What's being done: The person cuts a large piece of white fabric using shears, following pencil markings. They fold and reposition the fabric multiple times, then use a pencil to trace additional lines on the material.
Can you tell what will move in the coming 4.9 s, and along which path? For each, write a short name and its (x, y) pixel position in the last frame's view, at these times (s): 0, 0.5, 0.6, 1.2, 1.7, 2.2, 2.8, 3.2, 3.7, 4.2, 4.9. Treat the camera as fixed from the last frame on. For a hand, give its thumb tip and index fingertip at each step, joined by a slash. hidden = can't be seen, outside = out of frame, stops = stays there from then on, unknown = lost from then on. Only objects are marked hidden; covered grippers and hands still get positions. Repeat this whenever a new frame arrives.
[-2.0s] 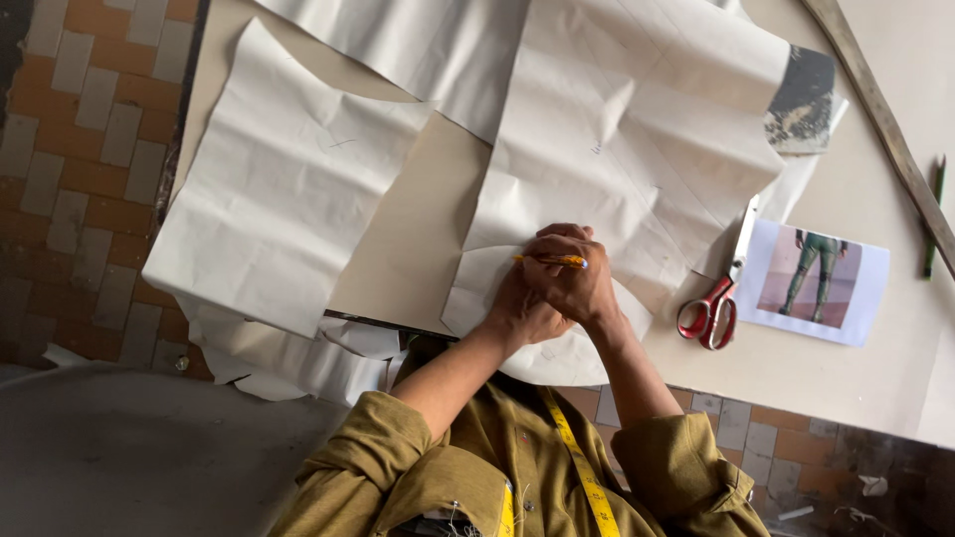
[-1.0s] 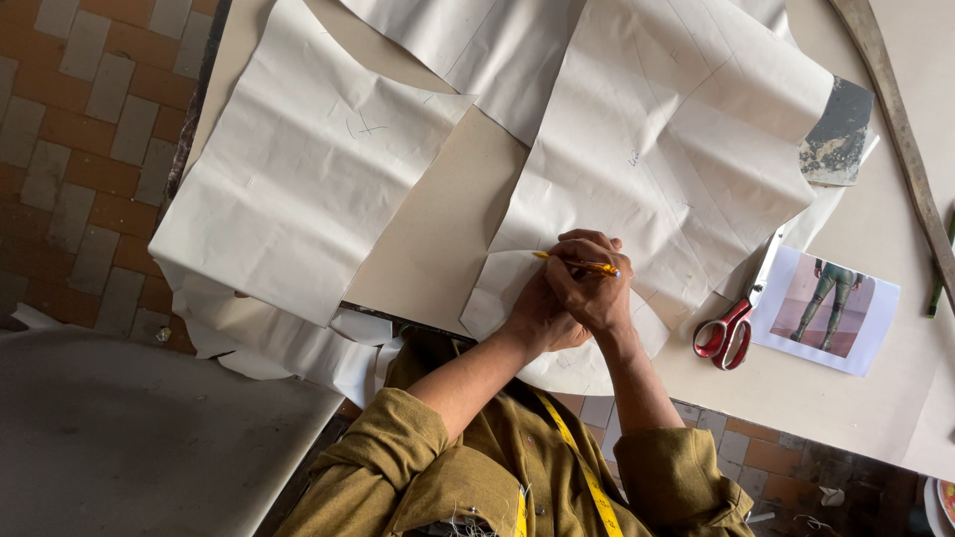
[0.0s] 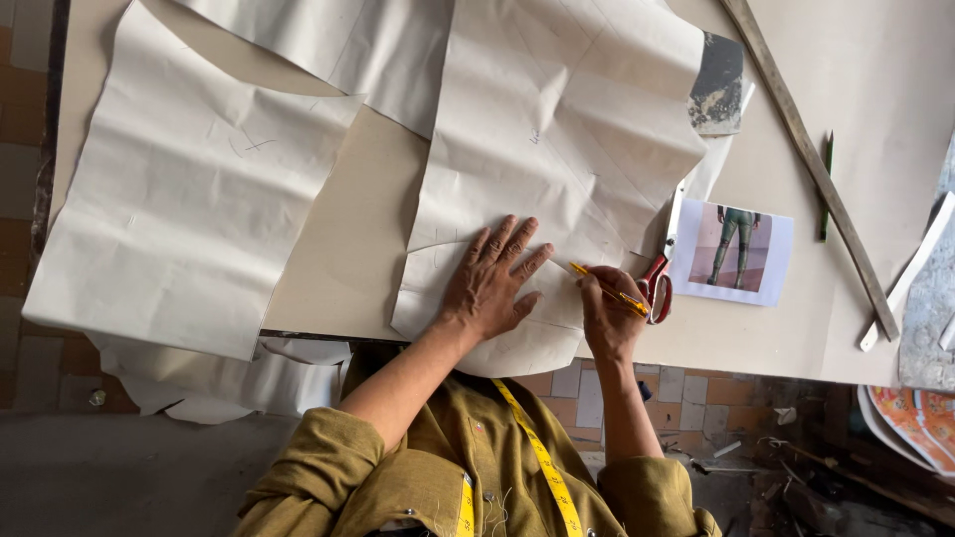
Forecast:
yellow pencil: (609, 289) (593, 294) (602, 290) (610, 322) (716, 391) (656, 258) (606, 221) (732, 234) (815, 369) (891, 376) (883, 301)
small oval pattern piece: (500, 306) (500, 306) (500, 306) (516, 316) (622, 323) (556, 245) (515, 249) (593, 231) (796, 262) (836, 303) (877, 261)
wide white pattern piece with pencil lines: (555, 137) (555, 137) (555, 137) (555, 137) (610, 123) (556, 173) (479, 198) (547, 216) (816, 210) outside (913, 120)
tapered white pattern piece with concave end: (191, 201) (191, 201) (191, 201) (191, 201) (191, 201) (191, 201) (191, 201) (192, 208) (420, 32) (876, 141) (887, 158)
left hand: (540, 294)/(548, 240) (542, 291)/(552, 239) (540, 292)/(551, 241) (535, 257)/(538, 214) (504, 229)/(487, 147) (449, 297)/(432, 232) (286, 286)/(218, 232) (260, 252)/(243, 225) (490, 60)/(500, 37) (802, 241)/(836, 208) (839, 227)/(853, 215)
right hand: (583, 271)/(585, 261) (576, 288)/(577, 276) (584, 285)/(589, 272) (566, 326)/(608, 308) (675, 359)/(718, 362) (616, 253)/(672, 241) (566, 230)/(619, 201) (694, 220)/(728, 220) (831, 334)/(835, 355) (903, 353)/(900, 365) (875, 302)/(893, 290)

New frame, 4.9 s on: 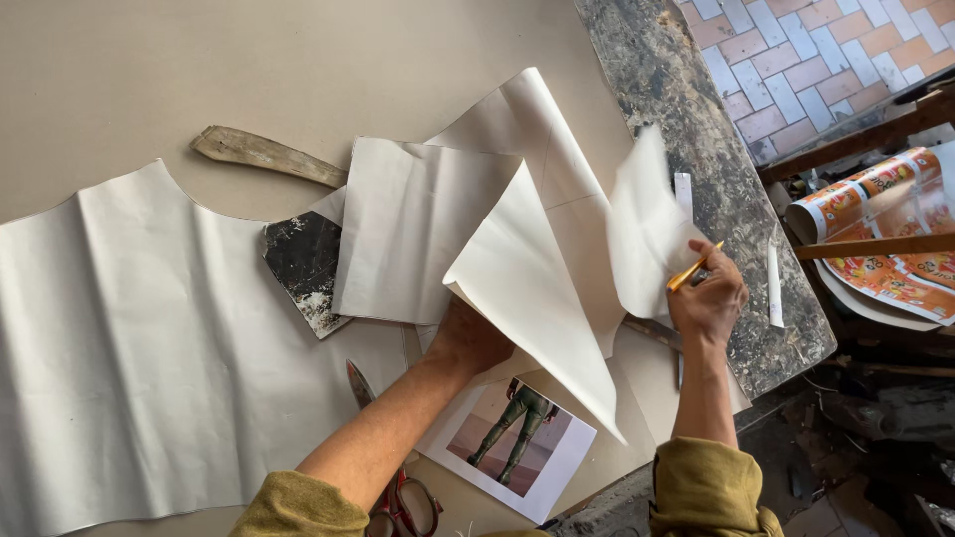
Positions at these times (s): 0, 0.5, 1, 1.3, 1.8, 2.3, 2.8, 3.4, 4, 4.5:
yellow pencil: (694, 267) (678, 250) (842, 209) (905, 131) (661, 329) (409, 533) outside outside outside (559, 467)
small oval pattern piece: (654, 227) (604, 212) (713, 100) (783, 101) (575, 285) outside outside outside outside outside
tapered white pattern piece with concave end: (470, 254) (459, 245) (468, 249) (456, 237) (361, 480) stops
long white trouser-leg pattern: (134, 358) (134, 358) (134, 358) (134, 358) (134, 358) (134, 358) (132, 453) outside outside outside
red-handled shears: (388, 465) (388, 465) (388, 465) (388, 465) (388, 465) (388, 465) (388, 465) (388, 465) (502, 502) (539, 461)
short steel ruler: (682, 268) (682, 268) (712, 251) (692, 278) outside outside outside outside outside hidden
left hand: (531, 302)/(541, 269) (540, 292)/(546, 243) (536, 292)/(570, 235) (559, 303)/(574, 222) outside outside outside outside outside outside
right hand: (687, 273)/(694, 247) (650, 255)/(677, 233) (779, 204)/(796, 205) (730, 173)/(744, 161) (525, 289)/(542, 262) outside/(355, 491) outside outside outside/(481, 518) (544, 466)/(547, 448)

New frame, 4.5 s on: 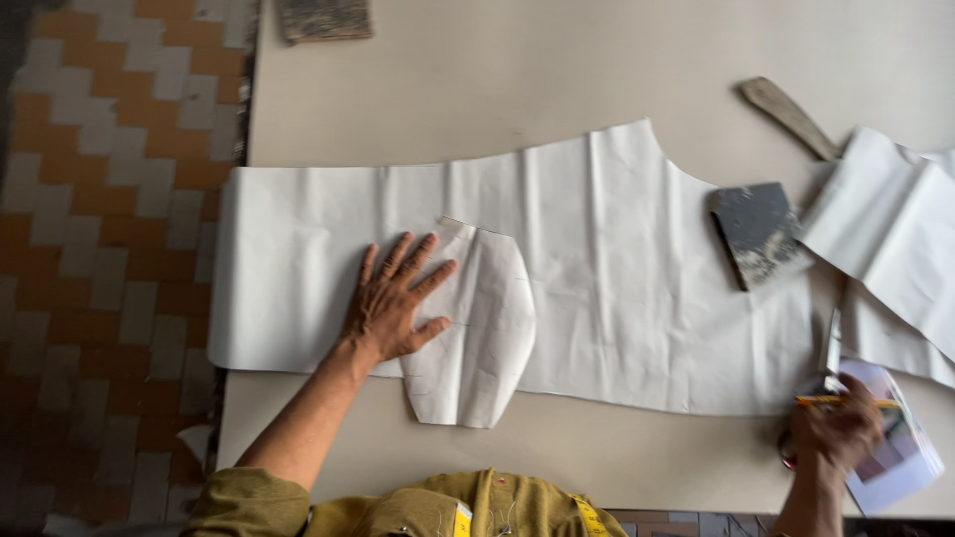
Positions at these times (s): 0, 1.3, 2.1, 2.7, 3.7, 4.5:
yellow pencil: (843, 401) (509, 300) (500, 323) (491, 300) (497, 266) (496, 274)
small oval pattern piece: (469, 324) (421, 270) (424, 284) (421, 282) stops
red-handled shears: (824, 391) (800, 390) stops
left hand: (450, 321)/(451, 261) (340, 290)/(347, 272) (423, 292)/(465, 282) (421, 312)/(419, 248) (418, 304)/(419, 242) (433, 288)/(422, 213)
right hand: (824, 397)/(841, 384) (504, 304)/(489, 280) (480, 336)/(476, 308) (460, 316)/(467, 280) (462, 305)/(475, 247) (458, 306)/(475, 253)

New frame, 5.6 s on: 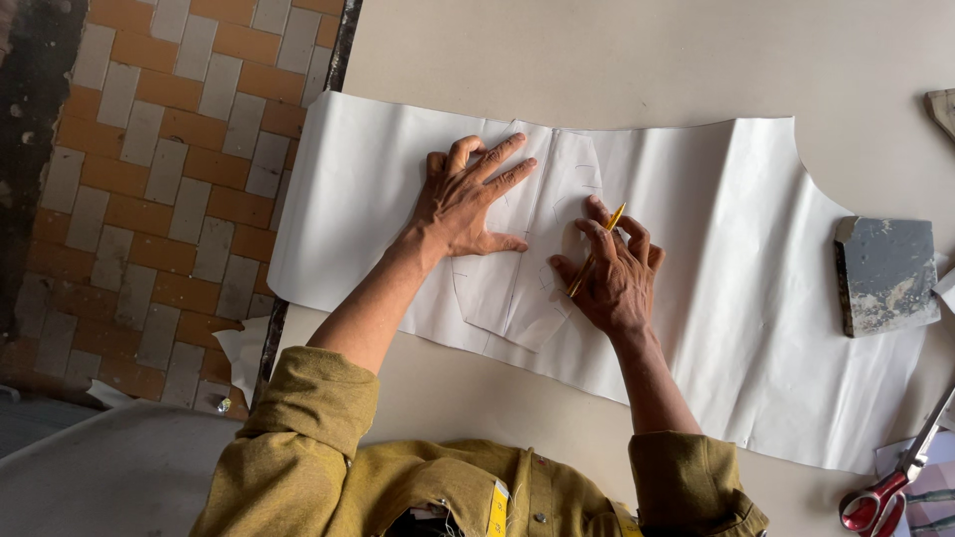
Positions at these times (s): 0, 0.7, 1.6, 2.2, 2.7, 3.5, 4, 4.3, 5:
yellow pencil: (597, 251) (595, 249) (605, 250) (607, 252) (604, 251) (606, 250) (705, 344) (891, 423) outside
small oval pattern piece: (528, 236) (523, 231) (531, 237) (532, 243) (525, 240) (543, 234) (553, 170) stops
left hand: (524, 259)/(528, 166) (516, 257)/(527, 161) (533, 251)/(531, 170) (534, 248)/(532, 177) (525, 238)/(528, 178) (532, 240)/(548, 167) (519, 243)/(526, 189) (494, 270)/(499, 238) (813, 329)/(840, 338)
right hand: (549, 269)/(578, 226) (537, 288)/(580, 227) (566, 267)/(588, 224) (564, 265)/(593, 227) (561, 258)/(588, 223) (566, 261)/(599, 224) (696, 324)/(706, 307) (867, 414)/(908, 400) outside

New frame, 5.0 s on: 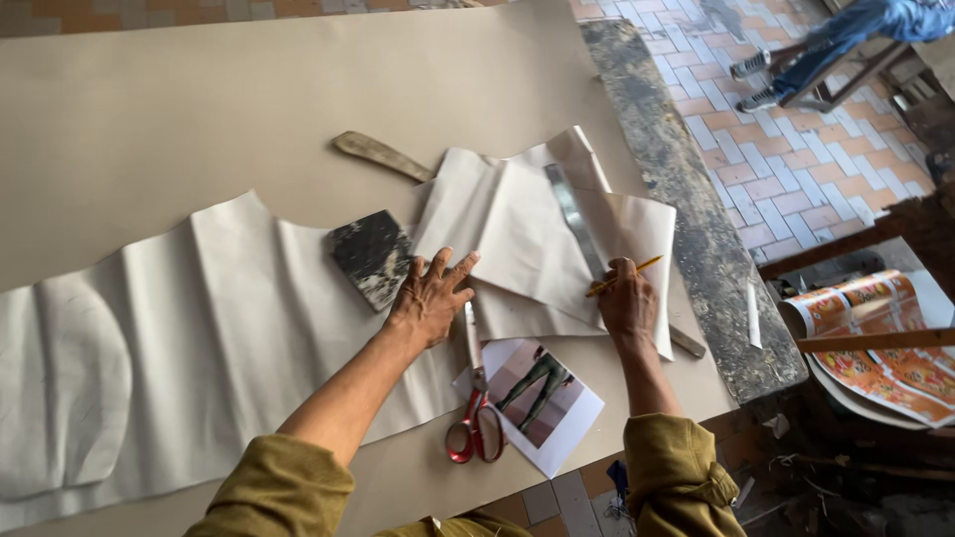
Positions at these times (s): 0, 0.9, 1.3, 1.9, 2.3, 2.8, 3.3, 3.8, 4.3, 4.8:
yellow pencil: (624, 276) (548, 338) (468, 351) (371, 367) (377, 342) (393, 475) (416, 449) (325, 396) (313, 352) (237, 406)
tapered white pattern piece with concave end: (537, 239) (444, 272) (298, 488) outside outside (152, 507) (165, 525) outside outside outside
left hand: (437, 311)/(463, 296) (331, 327)/(325, 311) outside outside outside outside outside outside outside outside
right hand: (602, 281)/(614, 266) (488, 400)/(510, 317) (428, 402)/(436, 350) (350, 391)/(355, 380) (358, 337)/(332, 339) (387, 486)/(363, 484) (381, 466)/(375, 446) (303, 414)/(301, 369) (307, 399)/(292, 354) (211, 434)/(191, 440)

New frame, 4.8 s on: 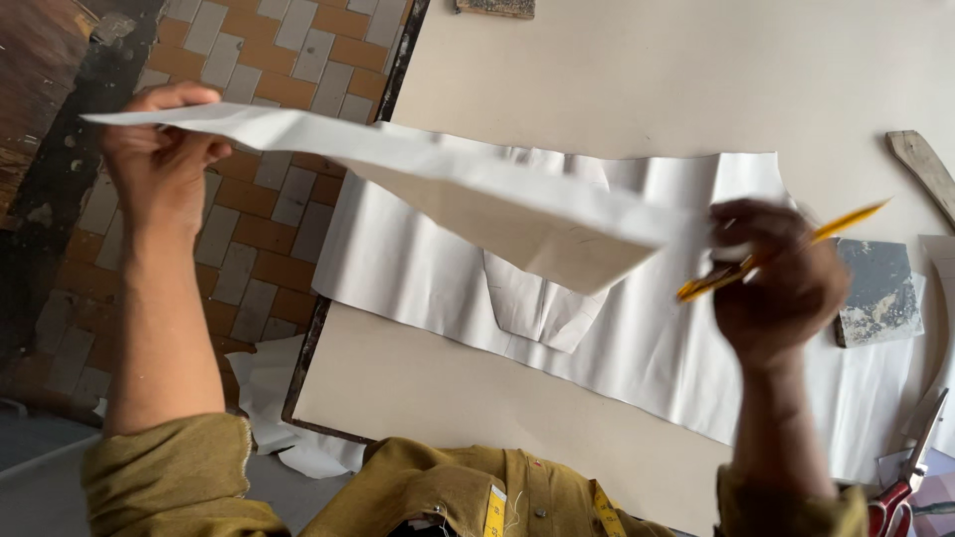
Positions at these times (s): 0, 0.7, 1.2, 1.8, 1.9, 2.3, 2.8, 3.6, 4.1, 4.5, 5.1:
yellow pencil: (783, 251) (520, 368) (870, 328) (933, 237) (915, 293) (882, 384) (912, 403) (716, 374) (850, 433) (891, 443) (767, 372)
small oval pattern piece: (546, 276) (546, 276) (546, 276) (546, 276) (546, 276) (546, 276) (546, 276) (674, 320) (801, 380) (825, 372) (826, 344)
tapered white pattern piece with concave end: (433, 179) (437, 274) (402, 267) (394, 271) (394, 268) (403, 262) (412, 270) (450, 298) (536, 328) (600, 336) (582, 298)
long white trouser-leg pattern: (619, 291) (619, 291) (619, 291) (619, 291) (619, 291) (614, 287) (622, 300) (681, 343) (725, 372) (736, 360) (736, 360)
dark stone slab weight: (874, 291) (874, 291) (882, 289) (945, 176) (908, 172) stops
left hand: (219, 112)/(217, 108) (362, 254)/(366, 214) (458, 311)/(454, 259) (450, 315)/(449, 262) (448, 315)/(447, 263) (459, 301)/(453, 248) (468, 303)/(463, 249) (510, 328)/(514, 276) (534, 344)/(541, 293) (522, 308)/(530, 257) (436, 218)/(410, 188)
right hand: (709, 246)/(712, 240) (508, 373)/(507, 355) (795, 327)/(884, 308) (838, 236)/(944, 211) (847, 280)/(903, 272) (846, 369)/(871, 371) (851, 368)/(873, 380) (667, 379)/(686, 354) (797, 429)/(808, 411) (834, 427)/(847, 414) (702, 354)/(727, 338)

